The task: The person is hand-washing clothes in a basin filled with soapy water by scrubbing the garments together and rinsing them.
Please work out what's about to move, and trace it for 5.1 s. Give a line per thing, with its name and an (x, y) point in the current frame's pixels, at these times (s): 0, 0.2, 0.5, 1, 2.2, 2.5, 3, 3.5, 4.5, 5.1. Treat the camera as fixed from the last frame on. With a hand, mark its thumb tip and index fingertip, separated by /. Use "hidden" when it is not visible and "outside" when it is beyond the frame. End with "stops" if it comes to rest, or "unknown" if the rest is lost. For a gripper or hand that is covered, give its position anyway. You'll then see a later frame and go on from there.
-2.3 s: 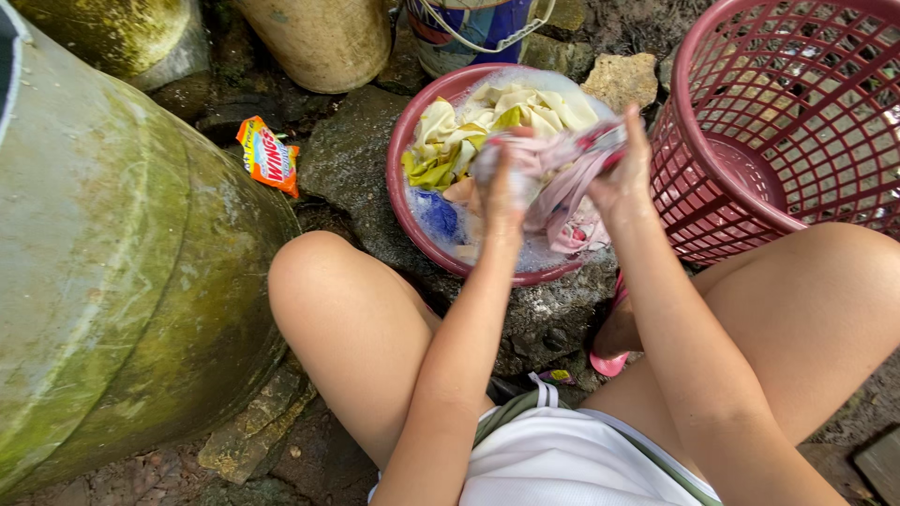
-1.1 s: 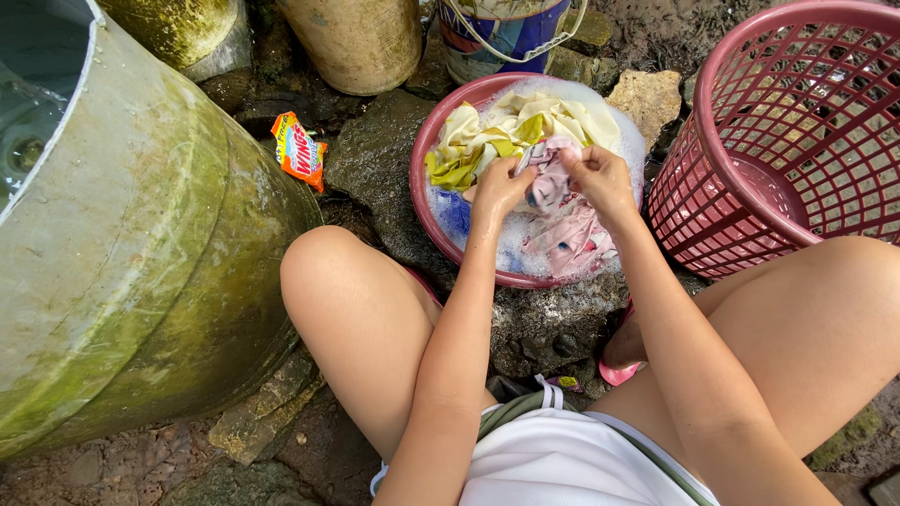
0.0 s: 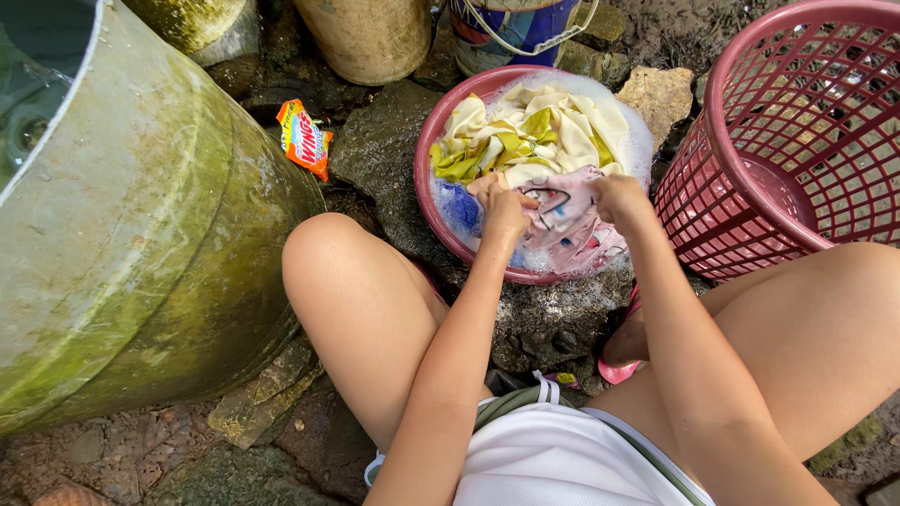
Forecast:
pink printed garment: (565, 214) (560, 212) (556, 223) (577, 237) (581, 148) (565, 158) (570, 178) (570, 168) (563, 164) (586, 154)
left hand: (526, 224)/(538, 203) (533, 227)/(542, 221) (529, 235)/(533, 230) (534, 266)/(535, 263) (543, 185)/(541, 177) (581, 143)/(582, 150) (533, 167)/(531, 123) (571, 137)/(570, 138) (576, 135)/(581, 164) (566, 165)/(566, 159)
right hand: (596, 204)/(584, 195) (573, 219)/(587, 209) (556, 228)/(573, 213) (550, 279)/(557, 265) (635, 109)/(622, 118) (569, 168)/(564, 171) (560, 161)/(574, 159) (585, 139)/(567, 148) (585, 156)/(566, 166) (631, 121)/(612, 123)

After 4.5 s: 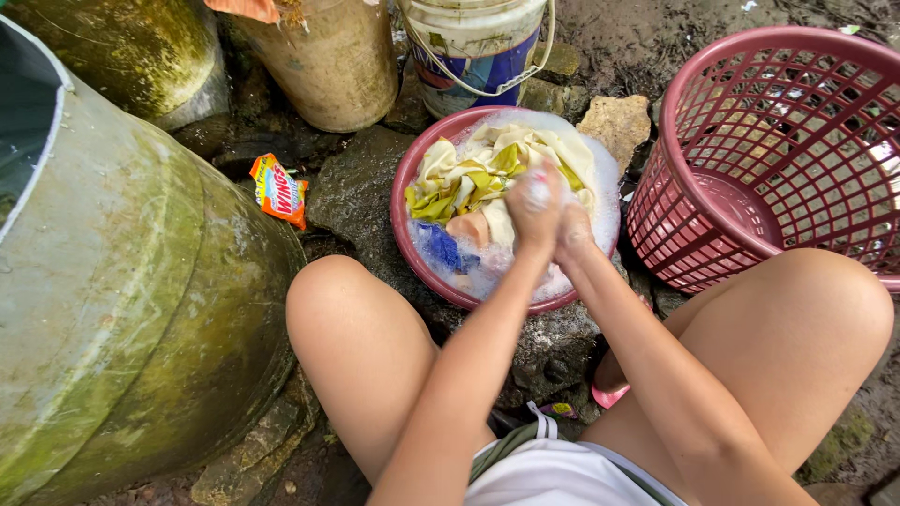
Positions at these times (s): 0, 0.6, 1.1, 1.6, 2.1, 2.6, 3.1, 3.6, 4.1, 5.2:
pink printed garment: (540, 190) (560, 179) (545, 196) (566, 147) (548, 207) (536, 176) (567, 214) (553, 180) (549, 194) (547, 213)
left hand: (550, 163)/(556, 189) (543, 191)/(542, 184) (538, 169)/(543, 160) (525, 206)/(513, 195) (564, 178)/(558, 181) (537, 189)/(514, 162) (572, 197)/(569, 181) (555, 197)/(536, 163) (544, 181)/(534, 154) (550, 184)/(537, 185)
right hand: (560, 180)/(543, 190) (600, 146)/(583, 149) (567, 167)/(545, 185) (637, 92)/(593, 96) (552, 171)/(533, 182) (565, 137)/(542, 142) (572, 186)/(559, 188) (573, 141)/(558, 155) (526, 205)/(526, 185) (564, 182)/(546, 190)

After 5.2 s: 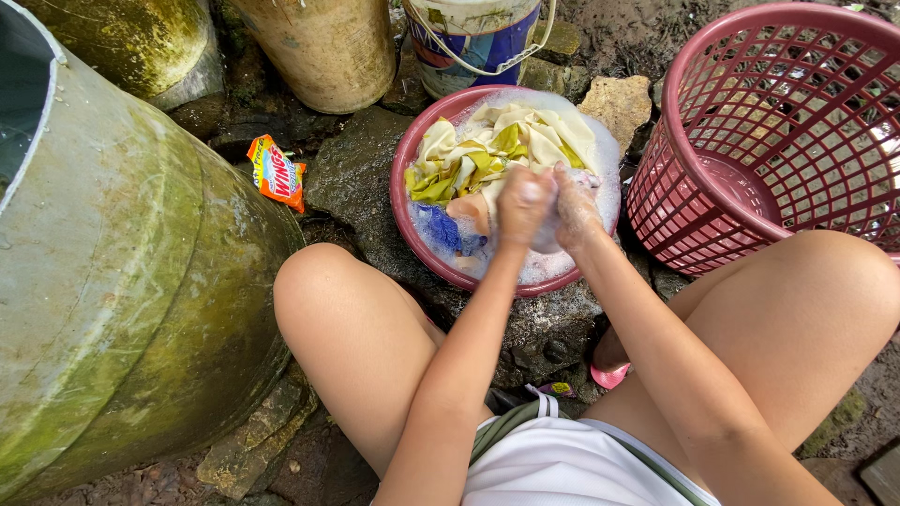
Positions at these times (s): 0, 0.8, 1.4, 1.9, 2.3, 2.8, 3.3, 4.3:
pink printed garment: (546, 204) (546, 209) (542, 198) (552, 199) (556, 191) (597, 142) (558, 188) (557, 159)
left hand: (549, 175)/(535, 175) (596, 197)/(591, 185) (511, 179)/(514, 179) (550, 187)/(548, 172) (581, 201)/(588, 174) (536, 209)/(525, 196) (576, 170)/(566, 159) (505, 179)/(500, 165)
right hand: (562, 172)/(544, 181) (573, 191)/(577, 180) (584, 144)/(560, 158) (555, 184)/(539, 183) (554, 206)/(553, 189) (627, 117)/(585, 112) (566, 189)/(561, 177) (588, 149)/(577, 141)

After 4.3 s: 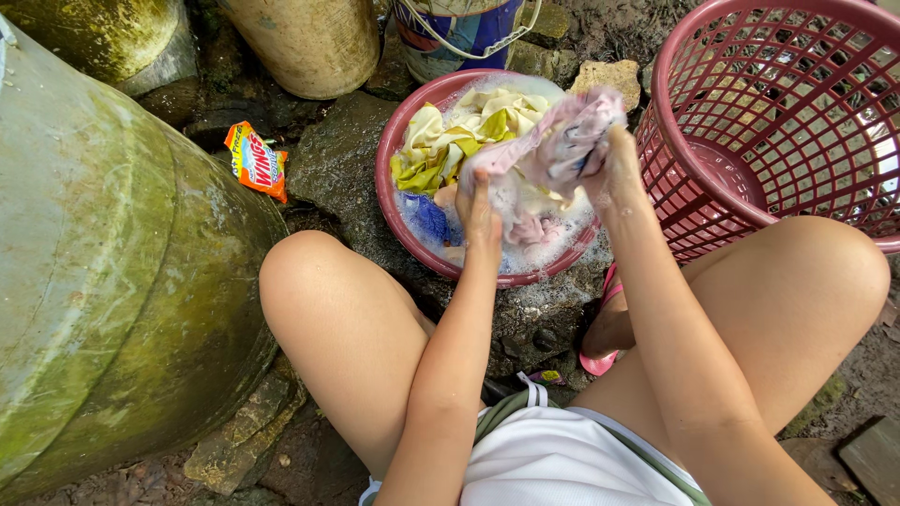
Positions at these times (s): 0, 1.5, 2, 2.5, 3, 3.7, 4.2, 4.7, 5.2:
pink printed garment: (555, 148) (554, 179) (537, 185) (547, 137) (547, 189) (539, 167) (547, 177) (549, 197) (549, 220)
left hand: (503, 170)/(498, 155) (551, 176)/(544, 166) (501, 141)/(511, 151) (537, 174)/(512, 143) (586, 164)/(579, 149) (531, 177)/(525, 158) (507, 177)/(509, 155) (516, 227)/(545, 198) (498, 270)/(510, 255)
right hand: (588, 137)/(576, 129) (568, 147)/(558, 156) (568, 146)/(559, 147) (549, 136)/(541, 136) (558, 156)/(548, 152) (537, 171)/(556, 153) (584, 137)/(568, 139) (557, 215)/(548, 197) (527, 247)/(528, 230)

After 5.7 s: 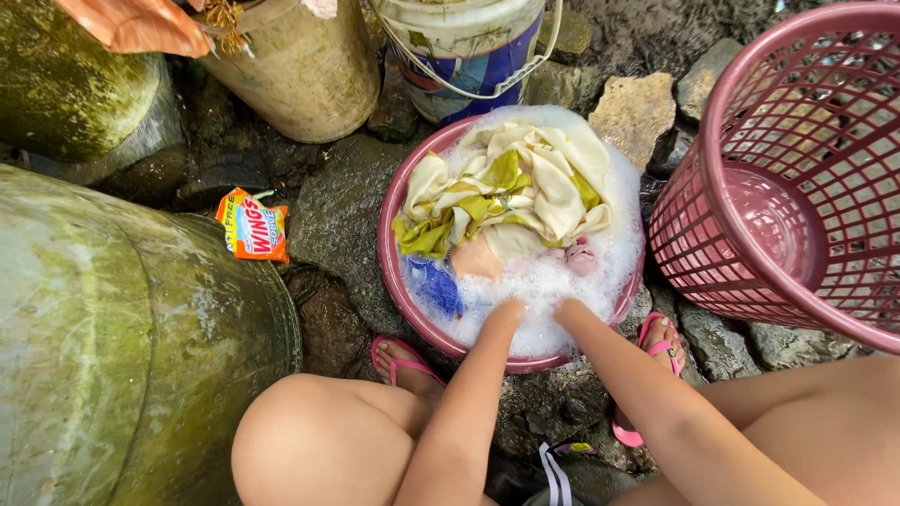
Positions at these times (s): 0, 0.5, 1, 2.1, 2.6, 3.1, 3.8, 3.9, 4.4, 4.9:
pink printed garment: (577, 259) (556, 242) (545, 233) (569, 223) (540, 232) (561, 219) (562, 217) (557, 198) (549, 231) (615, 193)
left hand: (524, 316)/(525, 303) (535, 223)/(537, 217) (503, 182)/(500, 188) (571, 206)/(574, 213) (486, 178)/(479, 183) (522, 204)/(523, 189) (537, 197)/(517, 192) (517, 192)/(504, 184) (615, 246)/(620, 234) (563, 246)/(540, 204)
right hand: (544, 298)/(544, 287) (593, 188)/(574, 186) (577, 173)/(563, 186) (608, 195)/(584, 209) (591, 173)/(574, 204) (633, 173)/(600, 175) (611, 165)/(572, 185) (629, 158)/(576, 173) (564, 205)/(556, 211) (598, 202)/(608, 201)

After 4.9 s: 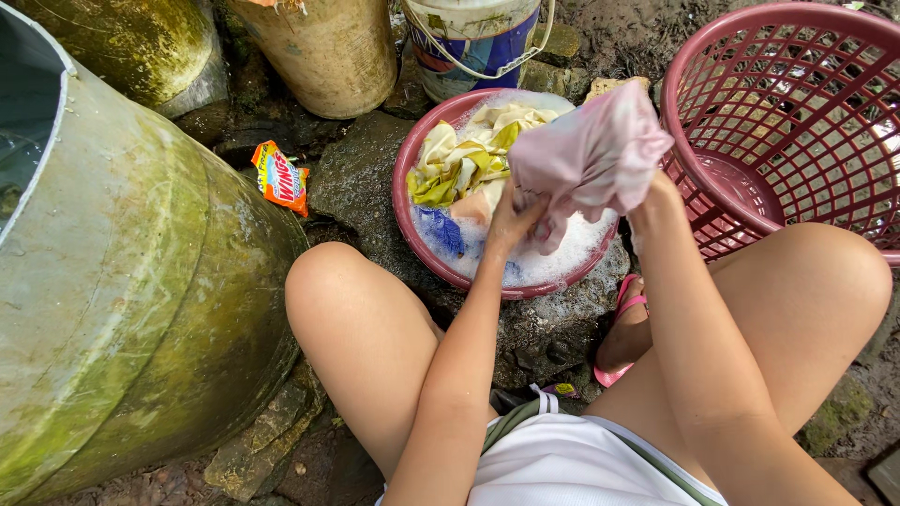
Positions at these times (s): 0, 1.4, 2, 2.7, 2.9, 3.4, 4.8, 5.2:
pink printed garment: (588, 157) (558, 245) (544, 198) (538, 209) (564, 170) (553, 195) (538, 197) (562, 192)
left hand: (548, 204)/(530, 173) (516, 272)/(515, 258) (541, 174)/(535, 165) (503, 164)/(511, 157) (522, 191)/(525, 183) (554, 168)/(549, 158) (552, 151)/(563, 134) (589, 166)/(578, 178)
right hand: (574, 160)/(581, 162) (539, 258)/(541, 264) (579, 152)/(547, 167) (520, 176)/(525, 173) (577, 108)/(561, 119) (564, 163)/(555, 173) (541, 178)/(541, 187) (573, 159)/(553, 169)

